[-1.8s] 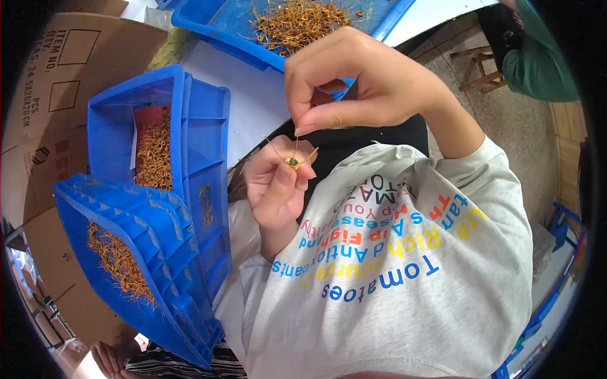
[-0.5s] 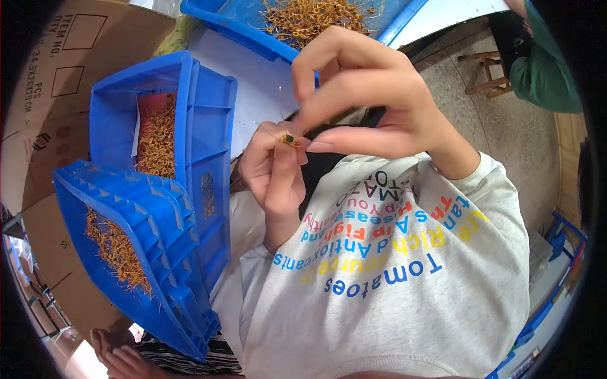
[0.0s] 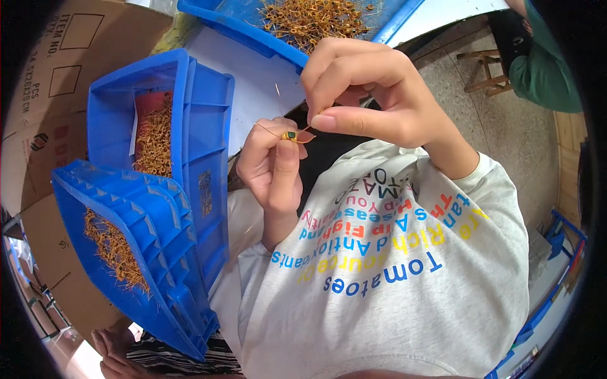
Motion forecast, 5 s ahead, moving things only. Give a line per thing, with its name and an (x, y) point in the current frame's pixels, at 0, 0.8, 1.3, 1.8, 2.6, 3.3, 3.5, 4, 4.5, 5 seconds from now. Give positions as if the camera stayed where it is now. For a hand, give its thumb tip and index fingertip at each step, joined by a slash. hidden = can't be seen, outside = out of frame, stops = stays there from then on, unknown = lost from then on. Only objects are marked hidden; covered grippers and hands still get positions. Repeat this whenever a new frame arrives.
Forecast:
small yellow wire-wound ring coil: (290, 136) (295, 147) (313, 157) (323, 157) (301, 143) (299, 124) (301, 125) (307, 112) hidden hidden
left hand: (285, 141)/(295, 138) (294, 152)/(307, 151) (304, 164)/(321, 150) (314, 165)/(330, 151) (303, 146)/(309, 147) (300, 130)/(299, 119) (306, 129)/(304, 118) (317, 124)/(311, 107) (300, 126)/(301, 119) (325, 136)/(326, 132)
right hand: (320, 126)/(328, 125) (318, 92)/(318, 93) (323, 129)/(325, 128) (322, 120)/(325, 118) (323, 131)/(319, 124) (314, 130)/(312, 119) (312, 126)/(308, 122) (322, 112)/(322, 112) (372, 17)/(376, 10) (218, 69)/(204, 66)

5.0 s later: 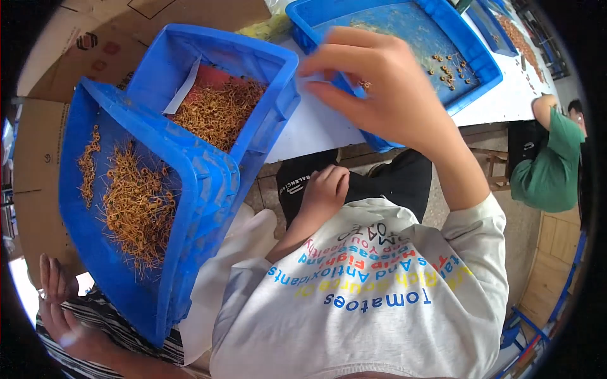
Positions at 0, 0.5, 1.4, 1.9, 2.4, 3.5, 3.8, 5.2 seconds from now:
small yellow wire-wound ring coil: hidden hidden (220, 94) (320, 162) (328, 165) (335, 188) (341, 186) (354, 181)
left hand: (344, 180)/(346, 176) (352, 195)/(350, 195) (343, 189)/(346, 185) (318, 173)/(331, 158) (321, 170)/(329, 163) (321, 187)/(338, 198) (328, 182)/(346, 195) (345, 179)/(362, 195)
right hand: (327, 88)/(318, 79) (223, 92)/(222, 93) (231, 73)/(236, 69) (353, 141)/(358, 143) (355, 158)/(356, 153) (364, 177)/(361, 175) (369, 177)/(366, 177) (374, 167)/(376, 166)

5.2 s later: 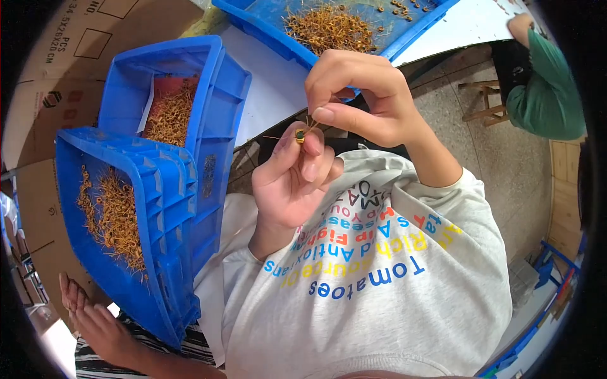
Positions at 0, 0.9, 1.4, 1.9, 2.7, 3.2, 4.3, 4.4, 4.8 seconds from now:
small yellow wire-wound ring coil: (300, 135) (294, 136) (308, 133) (298, 134) (290, 122) (294, 123) hidden hidden hidden
left hand: (293, 137)/(312, 147) (285, 141)/(294, 133) (301, 141)/(309, 130) (290, 139)/(299, 139) (288, 133)/(291, 125) (284, 130)/(290, 127) (341, 129)/(354, 120) (352, 137)/(364, 132) (370, 156)/(374, 153)
right hand: (316, 115)/(319, 114) (320, 120)/(318, 116) (318, 121)/(320, 119) (322, 117)/(327, 114) (323, 119)/(324, 115) (323, 134)/(328, 132) (367, 70)/(371, 67) (375, 54)/(379, 51) (357, 39)/(360, 33)

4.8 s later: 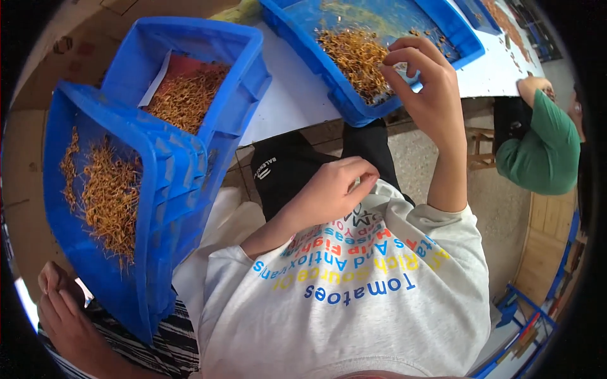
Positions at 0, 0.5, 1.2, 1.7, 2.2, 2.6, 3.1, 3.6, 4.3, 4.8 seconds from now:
small yellow wire-wound ring coil: hidden hidden hidden hidden hidden hidden (176, 63) (247, 36) (290, 86) (268, 100)
small yellow wire-wound ring coil: hidden hidden hidden hidden hidden hidden hidden (226, 54) (295, 83) (274, 88)
left hand: (370, 182)/(373, 179) (361, 203)/(358, 197) (354, 203)/(351, 197) (348, 202)/(346, 192) (335, 201)/(337, 191) (331, 194)/(330, 185) (328, 191)/(327, 181) (298, 147)/(297, 130) (284, 109)/(279, 95) (267, 115)/(264, 97)
right hand: (388, 72)/(393, 67) (196, 71)/(195, 69) (199, 88)/(200, 83) (193, 79)/(194, 75) (195, 58)/(198, 59) (196, 50)/(196, 56) (186, 46)/(179, 60) (271, 30)/(261, 46) (307, 66)/(306, 77) (271, 78)/(266, 88)

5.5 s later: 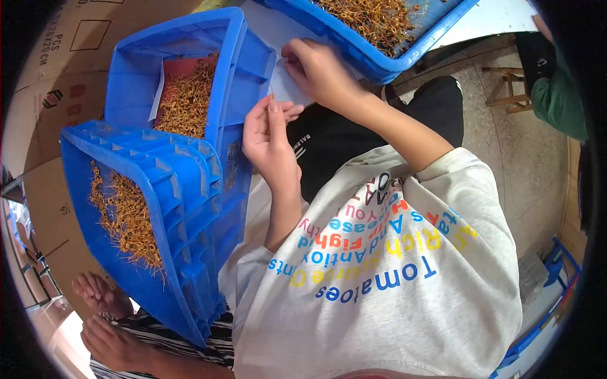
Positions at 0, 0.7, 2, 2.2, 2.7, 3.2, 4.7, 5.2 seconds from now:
small yellow wire-wound ring coil: (272, 98) (284, 108) (276, 117) (282, 122) (299, 126) (293, 125) (284, 115) (295, 119)
left hand: (275, 108)/(274, 97) (284, 117)/(277, 106) (266, 125)/(279, 114) (269, 126)/(290, 118) (283, 124)/(306, 120) (283, 124)/(305, 125) (276, 122)/(283, 117) (288, 127)/(292, 121)
right hand: (290, 67)/(288, 60) (308, 102)/(304, 96) (308, 114)/(303, 119) (309, 98)/(303, 101) (311, 98)/(306, 105) (309, 97)/(303, 106) (329, 110)/(325, 102) (319, 126)/(313, 122)

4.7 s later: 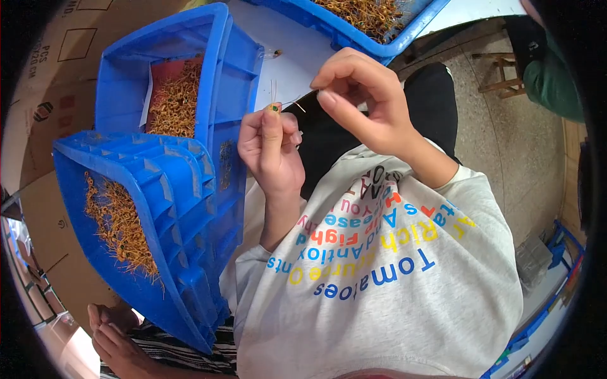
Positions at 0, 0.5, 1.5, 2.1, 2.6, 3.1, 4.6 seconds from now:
small yellow wire-wound ring coil: (275, 108) (287, 111) (297, 115) (310, 129) (303, 127) (301, 133) (300, 124)
left hand: (267, 116)/(275, 111) (280, 119)/(285, 113) (302, 123)/(292, 113) (298, 129)/(318, 118) (294, 133)/(302, 120) (295, 140)/(289, 127) (301, 129)/(293, 122)
right hand: (321, 100)/(317, 92) (313, 117)/(306, 112) (317, 101)/(313, 94) (324, 122)/(319, 119) (327, 125)/(326, 123) (326, 104)/(332, 110) (322, 115)/(319, 110)

